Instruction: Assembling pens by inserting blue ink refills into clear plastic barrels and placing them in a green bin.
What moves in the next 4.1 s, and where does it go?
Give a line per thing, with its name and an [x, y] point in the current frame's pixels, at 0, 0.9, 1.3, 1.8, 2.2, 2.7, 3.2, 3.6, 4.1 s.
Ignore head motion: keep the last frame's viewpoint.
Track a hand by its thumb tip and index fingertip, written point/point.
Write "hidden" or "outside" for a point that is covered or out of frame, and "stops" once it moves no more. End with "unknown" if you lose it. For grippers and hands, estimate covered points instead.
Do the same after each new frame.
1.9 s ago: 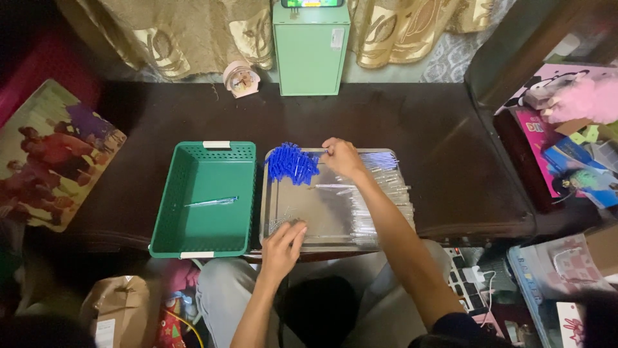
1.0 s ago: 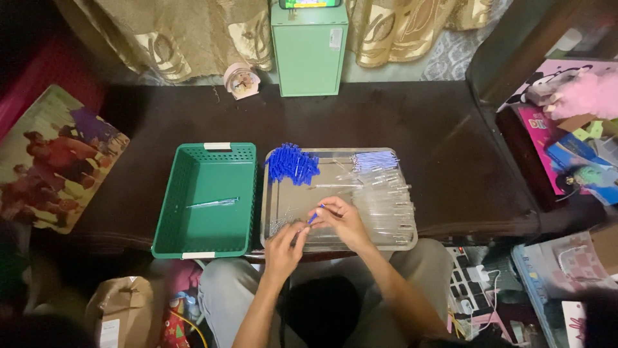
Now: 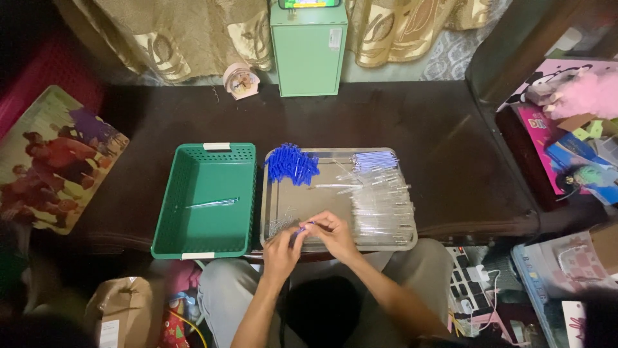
clear plastic pen barrel: [295, 233] [300, 232] [238, 202] [216, 212] [218, 213] [210, 219] stops
blue pen cap: [300, 230] [306, 227] [248, 200] hidden hidden hidden hidden hidden hidden
clear plastic pen barrel: [335, 186] [335, 186] [335, 186] [335, 186] [335, 186] [335, 186] [337, 187] [339, 185] [314, 189]
left hand: [306, 233]/[298, 233] [308, 232]/[306, 228] [231, 209]/[238, 206] [209, 222]/[219, 215] [209, 216]/[219, 211] [291, 206]/[294, 204] [334, 197]/[344, 185] [334, 195]/[345, 186] [315, 199]/[324, 184]
right hand: [306, 226]/[308, 222] [314, 219]/[309, 217] [321, 214]/[314, 217] [320, 216]/[315, 223] [318, 217]/[312, 223] [337, 206]/[329, 212] [358, 202]/[350, 210] [352, 203]/[344, 211] [335, 211]/[333, 216]

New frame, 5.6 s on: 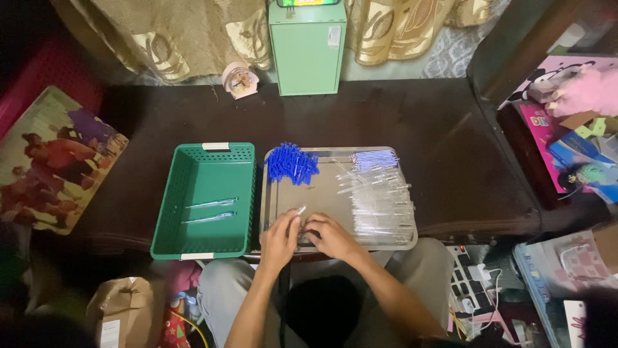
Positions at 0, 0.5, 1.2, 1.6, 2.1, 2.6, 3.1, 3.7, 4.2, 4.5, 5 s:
blue ink refill: hidden hidden hidden hidden hidden hidden hidden hidden hidden [362, 154] [321, 215]
right hand: [307, 234]/[305, 234] [310, 230]/[309, 233] [315, 218]/[307, 219] [318, 212]/[311, 207] [316, 215]/[313, 213] [319, 219]/[310, 212] [348, 179]/[338, 170] [373, 153]/[371, 151] [375, 153]/[374, 151] [364, 154]/[365, 151] [332, 213]/[322, 216]

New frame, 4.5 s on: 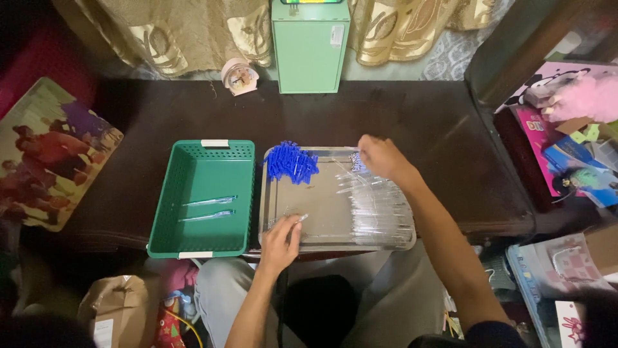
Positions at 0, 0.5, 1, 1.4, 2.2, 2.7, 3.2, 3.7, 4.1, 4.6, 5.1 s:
blue ink refill: [361, 155] [322, 215] [315, 218] [317, 220] [313, 220] [315, 224] hidden hidden hidden hidden hidden
right hand: [363, 155]/[364, 152] [333, 214]/[322, 217] [343, 216]/[317, 214] [350, 220]/[320, 215] [344, 221]/[317, 217] [333, 223]/[318, 225] [320, 211]/[314, 193] [326, 172]/[325, 157] [318, 169]/[321, 159] [318, 172]/[320, 166] [317, 166]/[322, 165]

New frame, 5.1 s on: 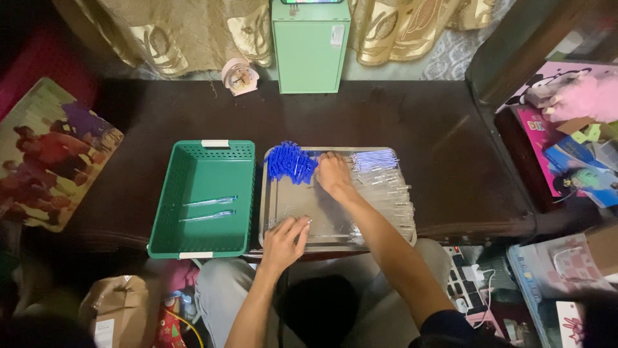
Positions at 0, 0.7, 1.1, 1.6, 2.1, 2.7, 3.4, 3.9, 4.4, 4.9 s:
blue pen cap: hidden [317, 157] [322, 162] [318, 223] [312, 224] [323, 224] [311, 228] [312, 230] hidden hidden
right hand: [318, 165]/[323, 164] [318, 161]/[318, 157] [322, 170]/[323, 161] [317, 219]/[314, 210] [311, 231]/[311, 223] [312, 229]/[310, 225] [318, 223]/[313, 221] [315, 225]/[313, 220] [311, 229]/[312, 225] [314, 228]/[314, 226]

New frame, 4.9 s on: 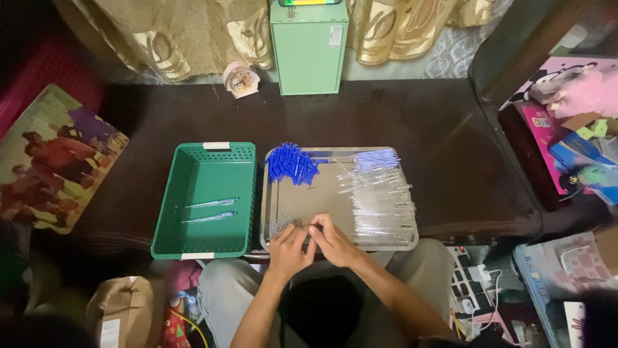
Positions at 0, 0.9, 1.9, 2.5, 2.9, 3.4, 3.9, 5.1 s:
clear plastic pen barrel: [306, 233] [215, 181] [217, 198] [211, 201] stops
clear plastic pen barrel: hidden hidden hidden hidden hidden hidden [369, 199] [310, 191]
left hand: [312, 233]/[310, 230] [212, 185]/[214, 185] [211, 196]/[212, 197] [283, 175]/[288, 165] [362, 209]/[362, 200] [370, 208]/[369, 199] [370, 205]/[371, 205] [303, 200]/[306, 193]
right hand: [314, 228]/[315, 226] [333, 210]/[330, 205] [329, 215]/[326, 208] [357, 201]/[355, 202] [392, 195]/[387, 198] [387, 196]/[382, 199] [381, 197]/[378, 201] [312, 236]/[307, 223]

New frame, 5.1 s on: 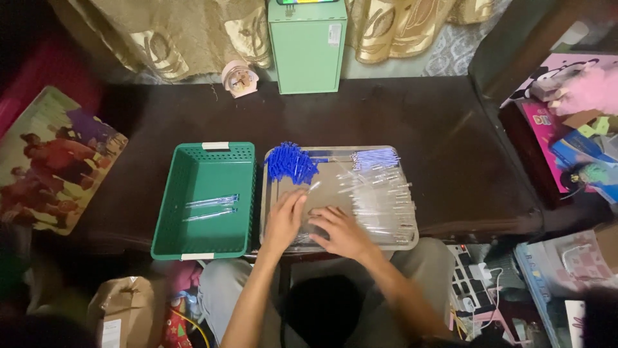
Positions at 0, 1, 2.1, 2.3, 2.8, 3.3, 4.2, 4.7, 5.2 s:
clear plastic pen barrel: [311, 189] [301, 212] [298, 211] [298, 210] [298, 215] stops
left hand: [304, 199]/[306, 191] [300, 218]/[300, 211] [298, 216]/[299, 211] [298, 216]/[299, 210] [299, 220]/[299, 215] [303, 223]/[303, 221] [304, 224]/[304, 224] [302, 220]/[304, 217] [301, 221]/[305, 217]
right hand: [313, 235]/[308, 222] [307, 243]/[303, 229] [304, 244]/[307, 241] [304, 243]/[306, 240] [309, 231]/[310, 224] [318, 218]/[312, 214] [320, 218]/[309, 207] [360, 164]/[355, 154] [373, 155]/[373, 155]

